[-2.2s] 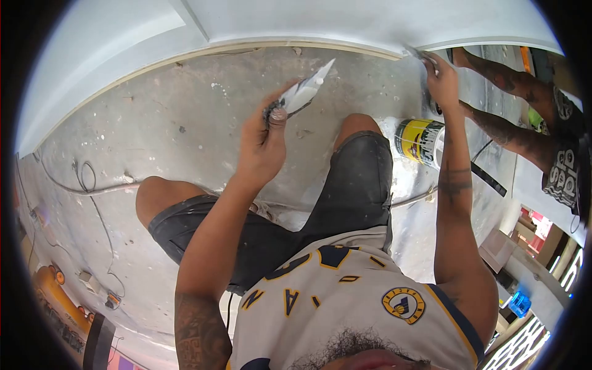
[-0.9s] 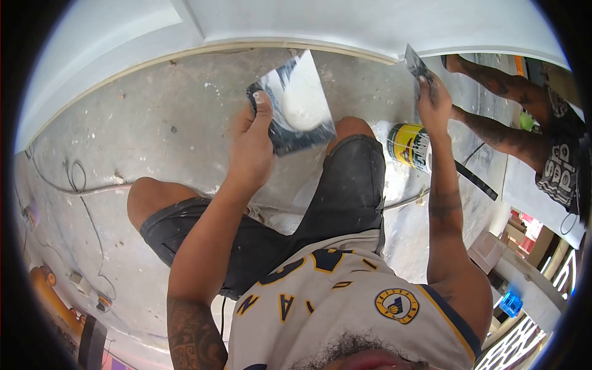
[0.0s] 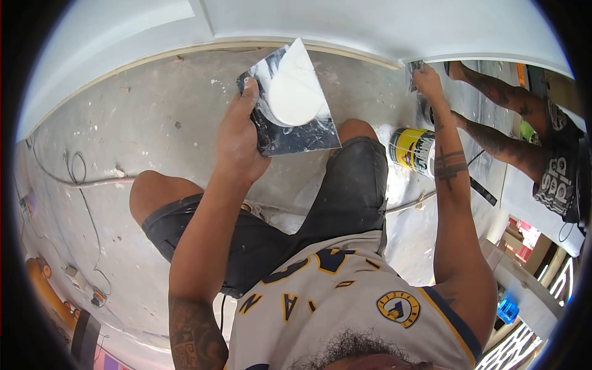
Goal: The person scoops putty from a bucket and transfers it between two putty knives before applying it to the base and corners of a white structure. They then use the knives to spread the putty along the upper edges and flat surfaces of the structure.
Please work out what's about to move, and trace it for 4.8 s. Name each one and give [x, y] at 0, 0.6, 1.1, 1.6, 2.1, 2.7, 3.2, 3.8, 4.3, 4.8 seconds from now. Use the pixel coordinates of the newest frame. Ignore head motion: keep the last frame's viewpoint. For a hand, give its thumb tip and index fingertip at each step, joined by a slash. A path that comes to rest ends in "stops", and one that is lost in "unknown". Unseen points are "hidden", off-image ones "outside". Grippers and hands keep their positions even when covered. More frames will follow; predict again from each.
wide metal putty knife: [290, 104] [288, 106] [265, 105] [193, 99] [245, 125] [263, 87] [306, 92] [275, 90] [269, 91] [277, 91]
smaller metal putty knife: [413, 76] [409, 71] [400, 68] [326, 47] [280, 97] [353, 118] [351, 108] [405, 77] [399, 70] [397, 78]
left hand: [249, 82]/[274, 76] [248, 83]/[272, 77] [221, 90]/[246, 78] [151, 101]/[171, 81] [208, 103]/[233, 95] [236, 92]/[252, 83] [280, 112]/[307, 84] [256, 101]/[261, 86] [244, 105]/[252, 101] [253, 96]/[261, 83]
right hand: [415, 71]/[415, 73] [410, 64]/[411, 66] [393, 60]/[394, 64] [321, 41]/[318, 39] [303, 127]/[270, 103] [376, 112]/[366, 101] [378, 105]/[365, 99] [401, 86]/[408, 70] [389, 82]/[402, 64] [398, 98]/[398, 75]

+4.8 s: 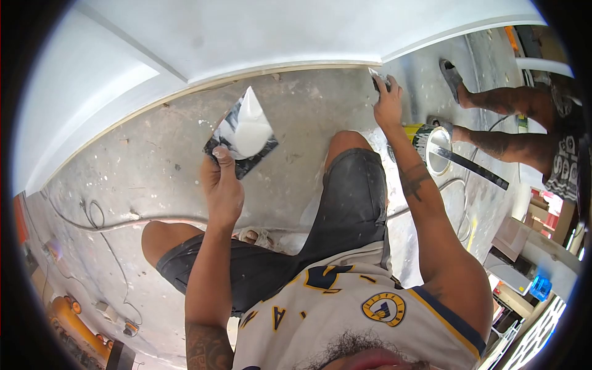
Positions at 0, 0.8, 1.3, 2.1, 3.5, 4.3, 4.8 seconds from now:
wide metal putty knife: [242, 134] [240, 160] [247, 158] [242, 160] [225, 168] [199, 159] [249, 176]
smaller metal putty knife: [378, 80] [388, 85] [387, 69] [389, 67] [385, 68] [311, 62] [272, 151]
left hand: [219, 147]/[229, 129] [199, 147]/[226, 132] [207, 146]/[233, 130] [204, 149]/[225, 133] [187, 156]/[209, 141] [168, 154]/[183, 140] [216, 157]/[238, 149]
right hand: [384, 100]/[379, 76] [396, 86]/[393, 80] [394, 68]/[390, 63] [388, 66]/[391, 64] [377, 61]/[378, 61] [314, 57]/[317, 59] [298, 183]/[258, 172]

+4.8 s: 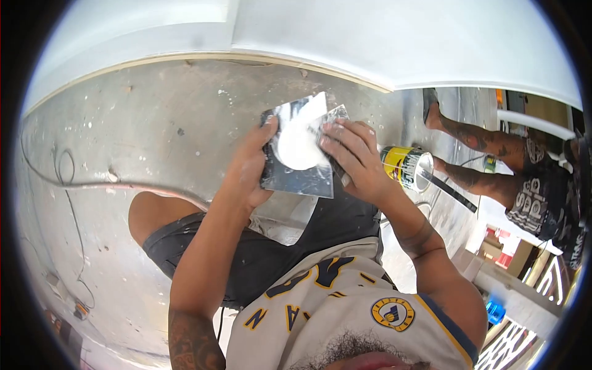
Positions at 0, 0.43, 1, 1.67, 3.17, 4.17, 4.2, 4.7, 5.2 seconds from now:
wide metal putty knife: [298, 146] [276, 125] [278, 127] [256, 124] [276, 119] [274, 121] [274, 121] [273, 125] [216, 124]
smaller metal putty knife: [333, 128] [404, 100] [399, 96] [375, 88] [402, 97] [405, 97] [405, 97] [395, 98] [353, 80]
left hand: [271, 118]/[291, 119] [244, 105]/[261, 100] [245, 107]/[262, 101] [218, 106]/[239, 97] [246, 97]/[266, 90] [243, 99]/[262, 94] [243, 100]/[262, 94] [240, 104]/[260, 99] [178, 110]/[195, 96]
right hand: [342, 163]/[322, 141] [403, 102]/[402, 97] [398, 95]/[398, 95] [334, 29]/[335, 33] [403, 95]/[403, 91] [405, 97]/[405, 99] [405, 96]/[405, 98] [407, 128]/[405, 128] [341, 64]/[340, 67]

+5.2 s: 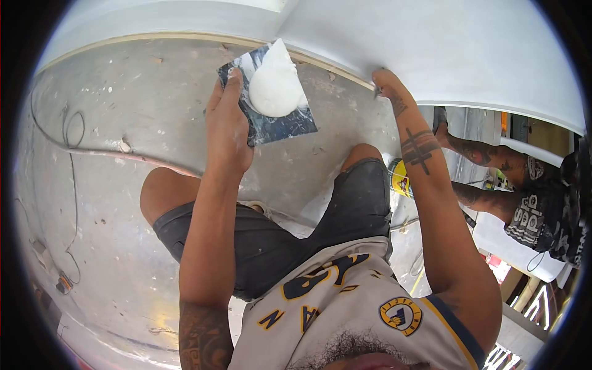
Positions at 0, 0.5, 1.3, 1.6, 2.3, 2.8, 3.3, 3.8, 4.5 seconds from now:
wide metal putty knife: [269, 95] [266, 100] [316, 107] [328, 107] [334, 108] [342, 115] [355, 147] [347, 139] [335, 99]
smaller metal putty knife: [376, 88] [321, 58] [386, 139] [364, 144] [365, 143] [363, 140] [422, 153] [392, 132] [413, 126]
left hand: [238, 72]/[251, 66] [230, 81]/[248, 74] [292, 93]/[301, 87] [313, 96]/[319, 92] [319, 102]/[322, 92] [331, 121]/[332, 111] [339, 121]/[348, 124] [335, 113]/[344, 108] [314, 98]/[321, 91]
right hand: [367, 72]/[366, 75] [326, 67]/[323, 56] [399, 139]/[393, 133] [371, 144]/[365, 140] [372, 144]/[367, 139] [369, 142]/[365, 139] [424, 171]/[428, 154] [384, 160]/[383, 137] [423, 132]/[418, 126]

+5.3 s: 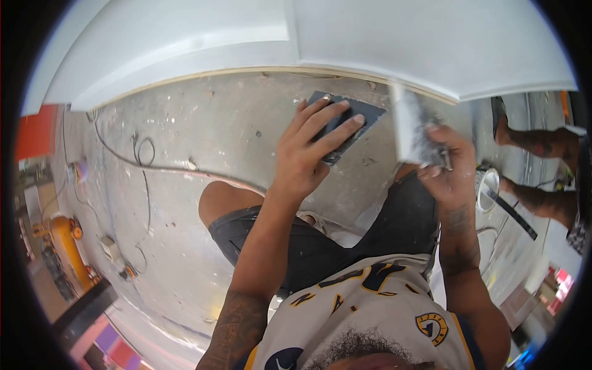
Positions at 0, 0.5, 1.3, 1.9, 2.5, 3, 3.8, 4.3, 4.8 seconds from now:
wide metal putty knife: [350, 120] [222, 118] [212, 120] [218, 121] [229, 119] [237, 118] [389, 192] [407, 190] [431, 133]
smaller metal putty knife: [416, 129] [329, 66] [316, 61] [312, 65] [309, 59] [310, 69] [426, 176] [449, 183] [511, 180]
left hand: [327, 141]/[352, 115] [197, 135]/[210, 115] [194, 138]/[205, 116] [197, 134]/[210, 115] [200, 134]/[215, 116] [205, 130]/[221, 113] [371, 153]/[395, 154] [406, 155]/[425, 162] [416, 120]/[424, 124]
right hand: [424, 142]/[422, 128] [334, 67]/[326, 59] [327, 65]/[317, 57] [324, 69]/[315, 63] [321, 64]/[312, 57] [325, 73]/[314, 67] [421, 206]/[417, 190] [453, 212]/[442, 196] [515, 186]/[510, 185]

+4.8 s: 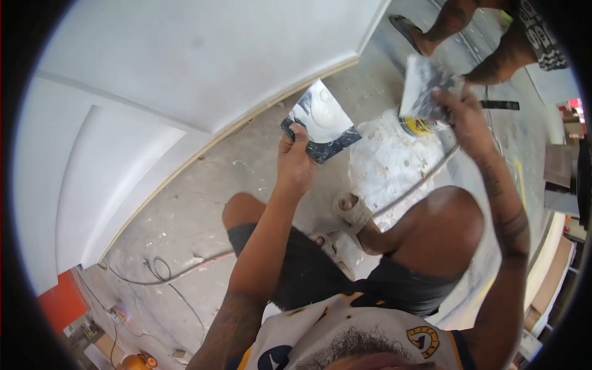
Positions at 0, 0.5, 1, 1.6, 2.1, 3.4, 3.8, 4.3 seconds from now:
wide metal putty knife: [320, 121] [310, 95] [262, 158] [282, 157] [288, 159] [292, 162] stops
smaller metal putty knife: [429, 91] [344, 87] [361, 77] [359, 66] [360, 73] [351, 67] [348, 73] [343, 72]
left hand: [296, 125]/[310, 118] [297, 123]/[314, 96] [245, 162]/[252, 149] [262, 160]/[270, 147] [268, 160]/[275, 149] [272, 162]/[280, 151] stops
right hand: [437, 93]/[433, 96] [358, 84]/[352, 82] [367, 78]/[365, 73] [363, 64]/[362, 61] [367, 72]/[366, 69] [355, 65]/[355, 63] [354, 72]/[353, 69] [349, 71]/[349, 67]

